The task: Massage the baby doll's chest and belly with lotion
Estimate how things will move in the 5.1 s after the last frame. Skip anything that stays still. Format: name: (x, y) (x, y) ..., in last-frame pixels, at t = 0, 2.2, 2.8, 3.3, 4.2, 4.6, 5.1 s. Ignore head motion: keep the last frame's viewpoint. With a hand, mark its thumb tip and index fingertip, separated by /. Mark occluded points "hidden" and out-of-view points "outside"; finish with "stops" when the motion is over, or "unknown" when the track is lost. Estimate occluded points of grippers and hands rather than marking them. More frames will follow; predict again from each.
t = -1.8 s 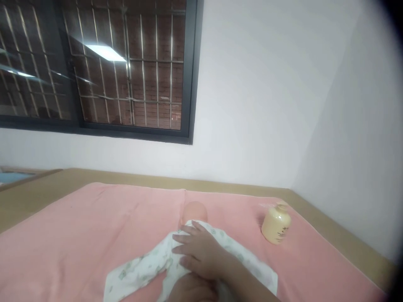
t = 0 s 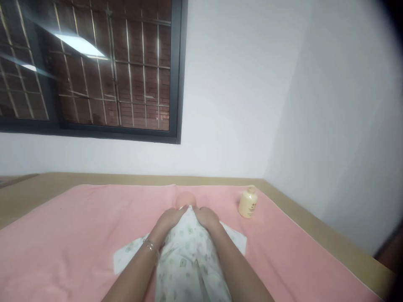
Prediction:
right hand: (194, 205)/(198, 214) (194, 210)/(197, 216) (188, 215)/(192, 221) unknown

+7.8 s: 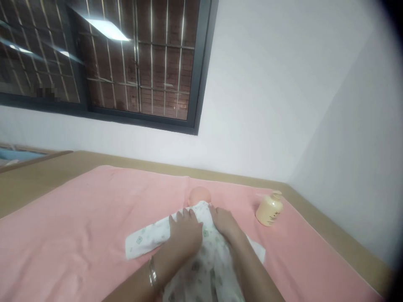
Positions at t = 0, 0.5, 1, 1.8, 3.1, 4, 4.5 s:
baby doll in white patterned onesie: (203, 249) (198, 243) (200, 240) (201, 244) (199, 237) stops
left hand: (198, 222)/(191, 212) (195, 207)/(190, 215) (199, 203)/(192, 211) (199, 203)/(193, 213) (199, 210)/(193, 215) (198, 209)/(193, 213) (196, 207)/(194, 213)
right hand: (211, 204)/(213, 216) (207, 210)/(208, 220) (207, 203)/(209, 217) (209, 203)/(210, 215) (209, 219)/(208, 219) (211, 206)/(210, 214) (207, 213)/(205, 219)

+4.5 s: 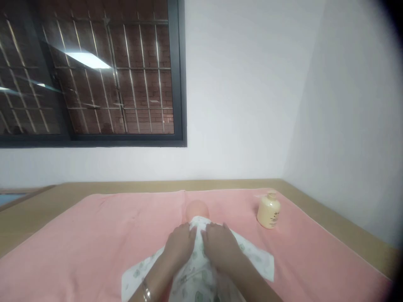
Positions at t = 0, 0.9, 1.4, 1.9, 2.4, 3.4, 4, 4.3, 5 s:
left hand: (194, 226)/(193, 232) (200, 240)/(194, 236) (202, 239)/(194, 229) (195, 228)/(193, 230) (193, 234)/(194, 236) (197, 224)/(192, 233) (197, 224)/(192, 232) (197, 224)/(192, 232) (197, 230)/(191, 234)
right hand: (206, 231)/(205, 237) (210, 221)/(211, 232) (209, 219)/(210, 230) (210, 239)/(209, 241) (208, 240)/(208, 240) (206, 221)/(212, 230) (205, 222)/(211, 228) (205, 222)/(211, 227) (206, 237)/(205, 235)

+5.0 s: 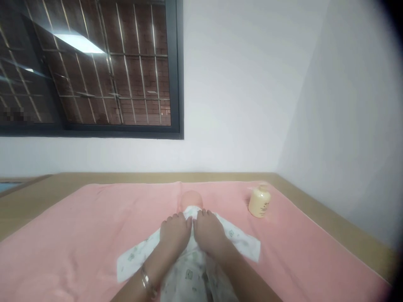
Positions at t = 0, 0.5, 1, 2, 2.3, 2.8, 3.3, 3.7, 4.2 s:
left hand: (190, 218)/(184, 222) (190, 215)/(185, 221) (195, 228)/(186, 215) (184, 212)/(184, 221) (195, 227)/(187, 217) (187, 219)/(183, 221) (185, 213)/(182, 223) (191, 222)/(184, 218) (192, 212)/(186, 221)
right hand: (197, 224)/(196, 222) (199, 220)/(201, 219) (202, 208)/(203, 218) (195, 220)/(198, 221) (203, 208)/(205, 219) (197, 214)/(199, 221) (194, 223)/(196, 220) (199, 211)/(203, 217) (197, 213)/(201, 218)

